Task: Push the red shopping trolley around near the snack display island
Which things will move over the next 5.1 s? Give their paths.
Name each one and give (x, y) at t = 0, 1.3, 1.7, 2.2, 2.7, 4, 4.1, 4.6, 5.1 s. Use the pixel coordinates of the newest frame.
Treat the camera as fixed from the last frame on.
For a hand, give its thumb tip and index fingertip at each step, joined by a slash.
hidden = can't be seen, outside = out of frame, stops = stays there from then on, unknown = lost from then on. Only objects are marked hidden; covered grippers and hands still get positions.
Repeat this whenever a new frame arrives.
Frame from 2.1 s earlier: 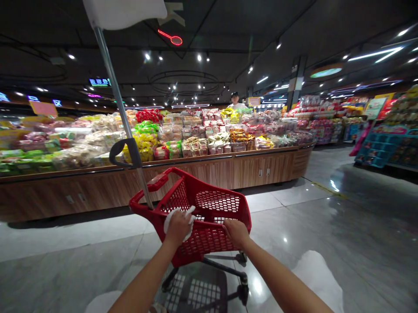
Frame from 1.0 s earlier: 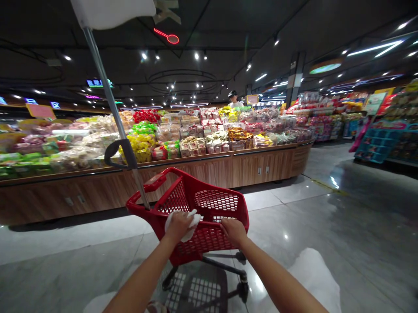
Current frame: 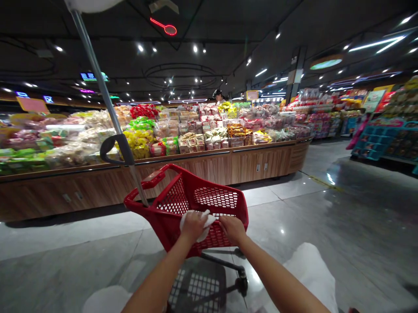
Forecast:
red shopping trolley: (195, 212) (198, 213) (197, 213) (204, 207) (210, 203) (207, 202) stops
white cleaning cloth: (200, 223) (182, 220) (157, 218) (162, 205) (189, 209) (193, 193) (190, 195) (191, 197) (184, 197)
left hand: (206, 222)/(207, 214) (183, 216)/(190, 210) (150, 223)/(159, 220) (169, 201)/(170, 201) (189, 209)/(195, 201) (204, 200)/(207, 187) (198, 196)/(202, 185) (203, 198)/(205, 191) (192, 193)/(197, 185)
right hand: (220, 223)/(220, 224) (225, 221)/(226, 224) (230, 215)/(231, 219) (204, 203)/(200, 193) (223, 190)/(214, 202) (213, 209)/(212, 206) (216, 210)/(215, 206) (209, 206)/(208, 189) (210, 199)/(207, 191)

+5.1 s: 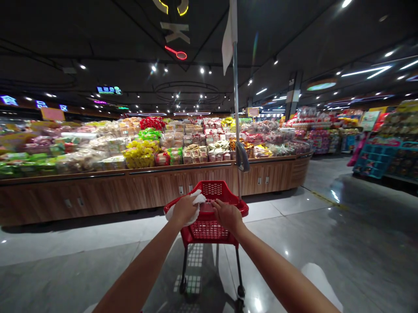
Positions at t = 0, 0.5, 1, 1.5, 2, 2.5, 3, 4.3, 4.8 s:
red shopping trolley: (208, 212) (212, 213) (213, 213) (216, 212) (216, 211) (212, 213) (207, 220) (202, 221) (203, 223)
white cleaning cloth: (189, 206) (195, 205) (201, 208) (181, 209) (190, 211) (218, 219) (202, 221) (222, 220) (206, 228)
left hand: (197, 202)/(201, 195) (204, 205)/(205, 200) (209, 210)/(208, 202) (184, 206)/(187, 204) (191, 206)/(193, 206) (221, 217)/(220, 215) (203, 216)/(205, 212) (224, 216)/(226, 205) (206, 226)/(205, 223)
right hand: (214, 209)/(211, 201) (221, 208)/(217, 200) (223, 207)/(219, 200) (231, 204)/(224, 203) (237, 198)/(232, 198) (229, 210)/(225, 216) (223, 217)/(228, 221) (231, 219)/(235, 218) (232, 220)/(238, 219)

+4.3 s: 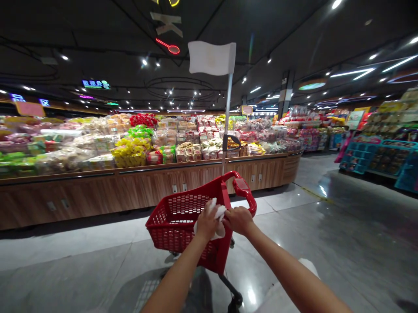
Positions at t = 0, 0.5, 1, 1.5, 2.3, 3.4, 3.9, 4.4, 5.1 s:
red shopping trolley: (195, 222) (195, 223) (189, 224) (190, 227) (194, 224) (203, 220) (209, 215) (213, 215) (223, 212)
white cleaning cloth: (214, 220) (198, 229) (206, 230) (177, 239) (157, 246) (184, 246) (196, 256) (184, 263) (189, 246)
left hand: (216, 215)/(219, 204) (199, 227)/(198, 223) (216, 222)/(220, 214) (189, 233)/(187, 230) (167, 238)/(169, 234) (187, 239)/(192, 233) (196, 250)/(201, 241) (186, 260)/(192, 254) (193, 243)/(197, 241)
right hand: (223, 219)/(228, 217) (224, 219)/(230, 218) (225, 211)/(228, 214) (225, 211)/(229, 216) (229, 208)/(233, 212) (228, 211)/(226, 211) (218, 222)/(219, 227) (202, 238)/(202, 242) (227, 236)/(230, 247)

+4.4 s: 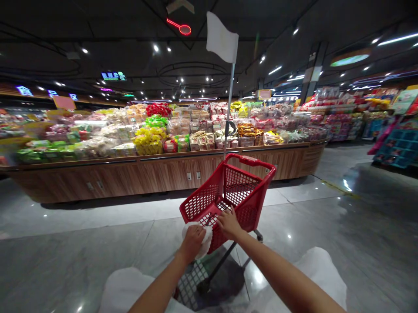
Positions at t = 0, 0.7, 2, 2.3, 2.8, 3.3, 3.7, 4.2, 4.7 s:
red shopping trolley: (227, 200) (236, 198) (211, 201) (209, 199) (209, 193) (208, 196) stops
white cleaning cloth: (201, 239) (204, 226) (204, 235) (204, 236) (218, 235) (213, 239) (210, 235) (213, 236) (222, 235)
left hand: (202, 236)/(207, 232) (208, 223)/(211, 222) (207, 231)/(211, 226) (207, 231)/(209, 229) (222, 229)/(224, 222) (211, 234)/(212, 228) (200, 215)/(200, 210) (210, 243)/(212, 229) (223, 235)/(220, 230)
right hand: (216, 219)/(216, 223) (240, 220)/(243, 230) (199, 191)/(202, 198) (213, 206)/(213, 208) (229, 219)/(226, 218) (226, 225)/(223, 226) (224, 225)/(221, 227) (223, 225)/(219, 227) (226, 224)/(221, 224)

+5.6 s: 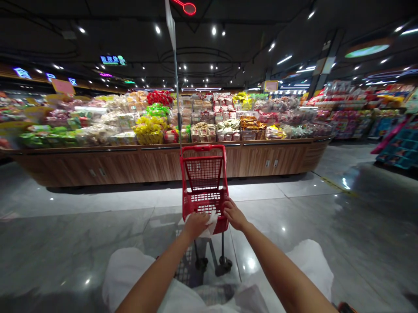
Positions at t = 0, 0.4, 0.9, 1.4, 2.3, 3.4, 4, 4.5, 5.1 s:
red shopping trolley: (205, 187) (204, 188) (206, 188) (207, 187) (210, 192) (206, 195) stops
white cleaning cloth: (206, 223) (203, 223) (193, 223) (202, 225) (216, 212) (217, 210) (219, 207) (217, 209) (204, 204)
left hand: (209, 224)/(208, 219) (212, 224)/(210, 219) (199, 224)/(199, 219) (209, 226)/(211, 219) (219, 213)/(222, 207) (216, 218)/(221, 207) (219, 200)/(219, 202) (215, 214)/(213, 206) (211, 210)/(209, 203)
right hand: (223, 212)/(221, 216) (221, 212)/(218, 215) (225, 210)/(220, 211) (215, 218)/(214, 223) (225, 218)/(227, 219) (230, 207)/(231, 214) (229, 207)/(231, 214) (229, 208)/(231, 214) (219, 206)/(219, 209)

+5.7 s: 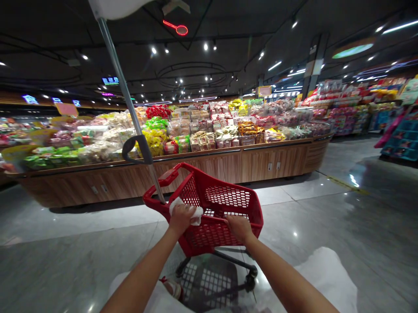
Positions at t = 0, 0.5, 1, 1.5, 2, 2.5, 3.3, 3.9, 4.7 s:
red shopping trolley: (208, 209) (211, 208) (210, 206) (212, 210) (211, 206) (213, 209) (213, 209) (216, 206) (231, 198)
white cleaning cloth: (188, 211) (200, 212) (218, 214) (188, 207) (217, 214) (200, 210) (187, 207) (174, 198) (220, 208)
left hand: (196, 217)/(195, 212) (204, 217)/(203, 210) (226, 220)/(224, 211) (190, 210)/(193, 202) (218, 217)/(221, 209) (208, 213)/(208, 207) (178, 213)/(189, 209) (173, 199)/(176, 192) (213, 210)/(222, 203)
right hand: (225, 220)/(228, 223) (231, 217)/(234, 218) (231, 216)/(231, 217) (232, 213)/(234, 216) (230, 213)/(232, 215) (234, 212)/(237, 215) (236, 212)/(238, 215) (236, 206)/(232, 203) (241, 196)/(234, 200)

